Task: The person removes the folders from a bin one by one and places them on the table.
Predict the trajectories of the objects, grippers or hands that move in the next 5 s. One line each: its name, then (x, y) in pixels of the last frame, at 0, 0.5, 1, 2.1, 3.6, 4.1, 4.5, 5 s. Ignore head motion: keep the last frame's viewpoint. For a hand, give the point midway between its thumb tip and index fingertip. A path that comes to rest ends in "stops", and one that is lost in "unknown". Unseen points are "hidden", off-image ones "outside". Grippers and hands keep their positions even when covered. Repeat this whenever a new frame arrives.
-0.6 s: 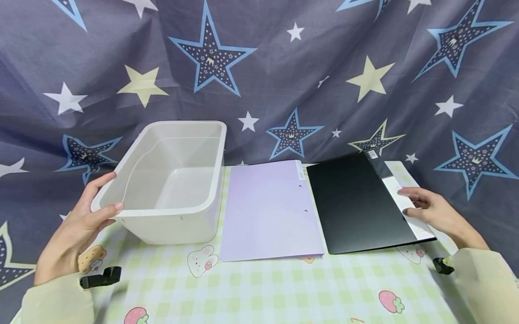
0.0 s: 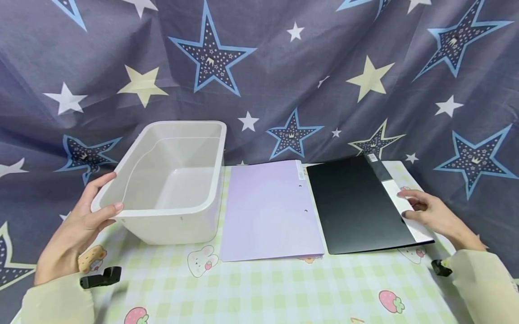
right hand: (392, 202) (389, 203) (388, 205) (387, 208) stops

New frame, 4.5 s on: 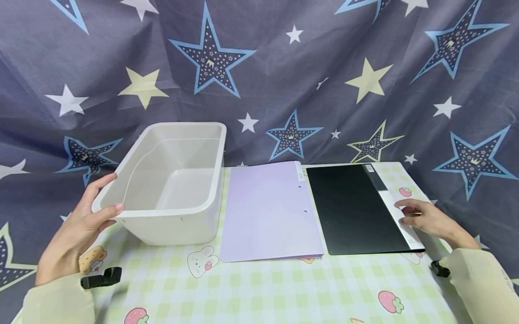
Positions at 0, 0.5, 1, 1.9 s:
right hand: (389, 213) (389, 212) (392, 207) (379, 201)

